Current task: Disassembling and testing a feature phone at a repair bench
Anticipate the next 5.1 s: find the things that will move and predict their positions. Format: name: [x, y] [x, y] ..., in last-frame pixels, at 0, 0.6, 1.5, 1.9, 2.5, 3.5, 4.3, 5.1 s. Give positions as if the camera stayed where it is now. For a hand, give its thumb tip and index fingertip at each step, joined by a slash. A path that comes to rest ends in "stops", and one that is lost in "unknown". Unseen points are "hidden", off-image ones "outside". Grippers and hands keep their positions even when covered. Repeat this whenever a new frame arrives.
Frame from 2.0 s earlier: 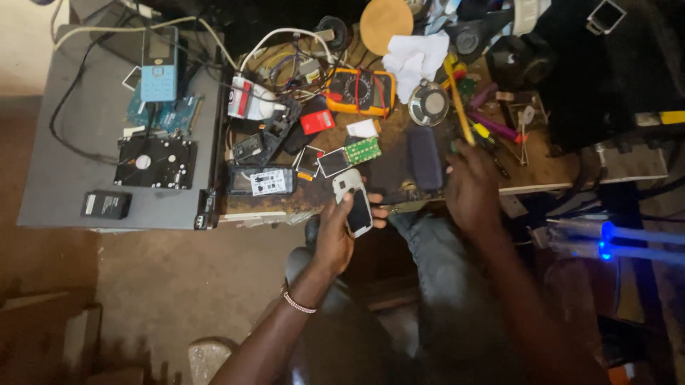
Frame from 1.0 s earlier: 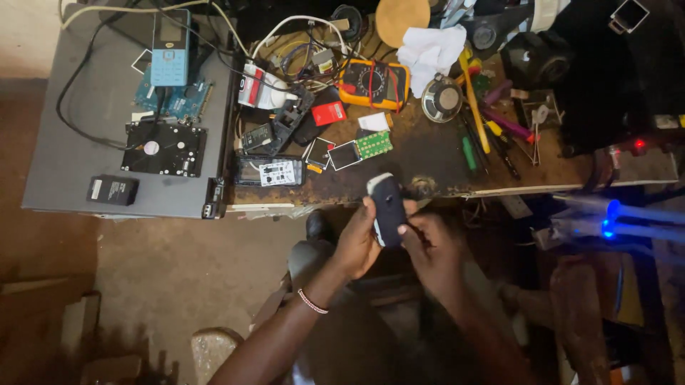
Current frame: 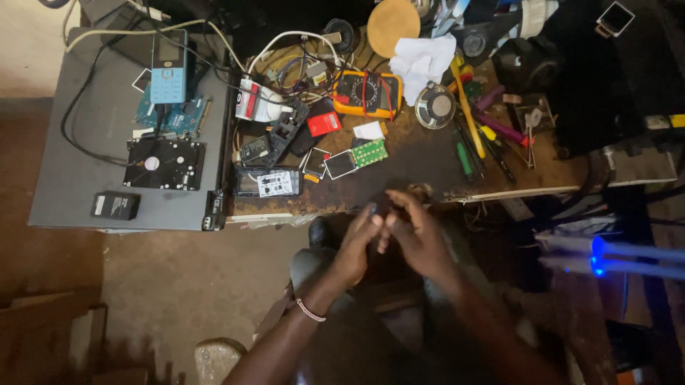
white feature phone: [382, 214] [390, 216] [413, 156] [409, 154] [407, 152] [423, 134] [380, 209] [391, 222]
left hand: [379, 220]/[391, 218] [389, 224]/[391, 212] [395, 224]/[397, 198] [390, 220]/[394, 201] [375, 206]/[386, 191] [379, 215]/[385, 197] [396, 249]/[382, 224] [416, 261]/[351, 199]
right hand: [393, 213]/[389, 193] [392, 233]/[397, 230] [428, 166]/[420, 157] [424, 164]/[416, 155] [426, 160]/[417, 151] [435, 149]/[427, 136] [404, 213]/[386, 186] [406, 233]/[394, 205]

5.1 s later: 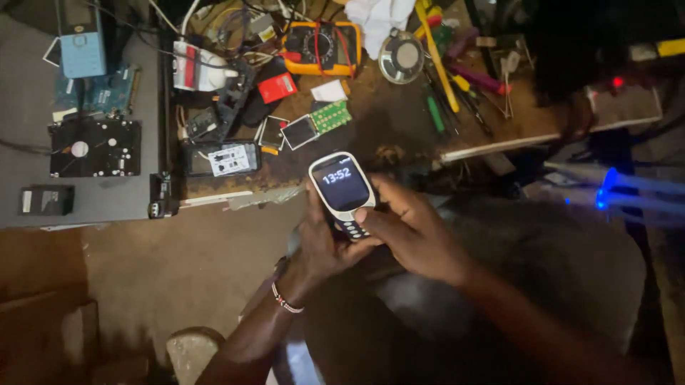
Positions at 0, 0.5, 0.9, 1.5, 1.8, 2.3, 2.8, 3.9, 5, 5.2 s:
white feature phone: [346, 196] [365, 200] [362, 205] [364, 203] [371, 201] [368, 197] [368, 199] [370, 197] stops
left hand: [380, 235]/[303, 174] [384, 240]/[336, 185] [386, 251]/[328, 197] [385, 244]/[333, 193] [386, 245]/[341, 191] [376, 242]/[336, 188] [381, 243]/[339, 183] [383, 237]/[340, 182] [383, 237]/[346, 188] [385, 240]/[351, 191]
right hand: [358, 208]/[345, 177] [373, 212]/[356, 187] [376, 215]/[354, 193] [377, 214]/[361, 191] [378, 225]/[370, 200] [369, 238]/[356, 190] [376, 197]/[354, 188] [367, 225]/[358, 194] [374, 205]/[358, 189] [369, 216]/[362, 196]

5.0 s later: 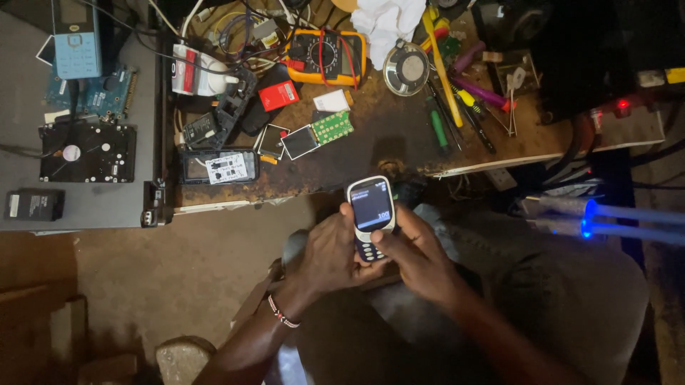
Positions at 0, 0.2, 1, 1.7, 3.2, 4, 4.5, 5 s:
right hand: [376, 227]/[359, 209] [370, 237]/[364, 214] [365, 238]/[361, 219] [376, 235]/[366, 210] [372, 237]/[366, 214] [380, 233]/[366, 216] [379, 233]/[364, 216] [372, 234]/[357, 217]

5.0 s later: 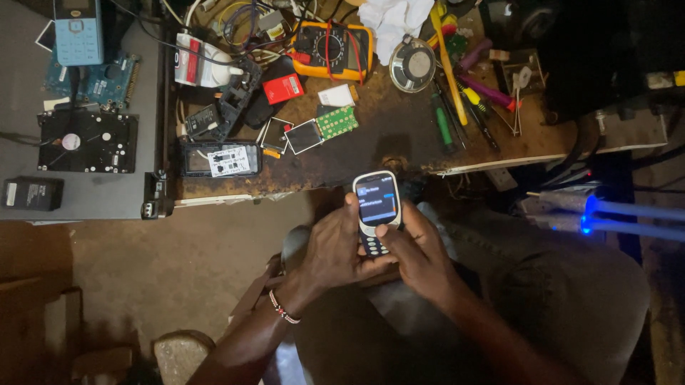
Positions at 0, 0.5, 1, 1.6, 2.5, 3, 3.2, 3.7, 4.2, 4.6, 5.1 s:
left hand: [393, 257]/[353, 195] [392, 256]/[356, 196] [392, 255]/[358, 198] [391, 256]/[356, 196] [395, 254]/[358, 192] [392, 254]/[354, 191] [392, 254]/[354, 192] [390, 255]/[352, 193] [390, 254]/[352, 193] [390, 254]/[351, 194] [395, 251]/[373, 193]
right hand: [378, 229]/[363, 211] [383, 227]/[371, 208] [383, 229]/[372, 205] [383, 226]/[369, 208] [381, 228]/[370, 209] [380, 231]/[366, 202] [381, 231]/[369, 202] [383, 236]/[368, 206] [383, 232]/[369, 205] [382, 230]/[370, 205] [419, 321]/[398, 275]

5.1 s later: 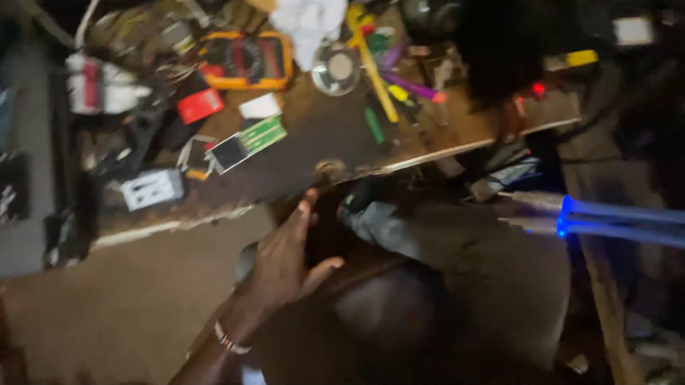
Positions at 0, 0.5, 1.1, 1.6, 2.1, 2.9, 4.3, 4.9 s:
left hand: [339, 260]/[302, 206] [326, 249]/[314, 208] [317, 240]/[309, 202] [317, 237]/[311, 202] [309, 238]/[304, 206] [184, 267]/[271, 215] [192, 254]/[280, 221] [200, 245]/[284, 222]

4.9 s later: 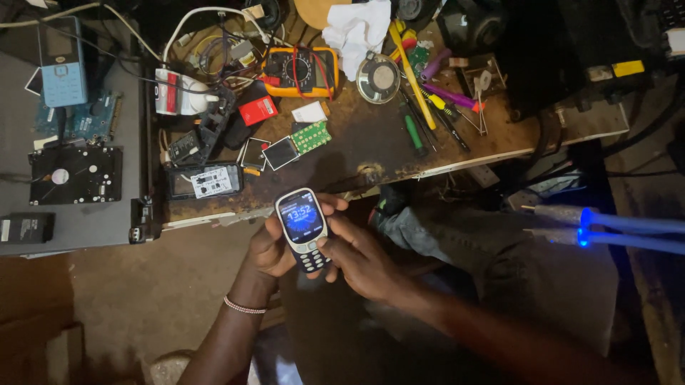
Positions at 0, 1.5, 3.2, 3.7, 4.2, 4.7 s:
right hand: [317, 241]/[304, 219] [389, 305]/[358, 264] [336, 336]/[312, 302] [330, 340]/[305, 309] [345, 304]/[316, 273] [316, 282]/[290, 245]

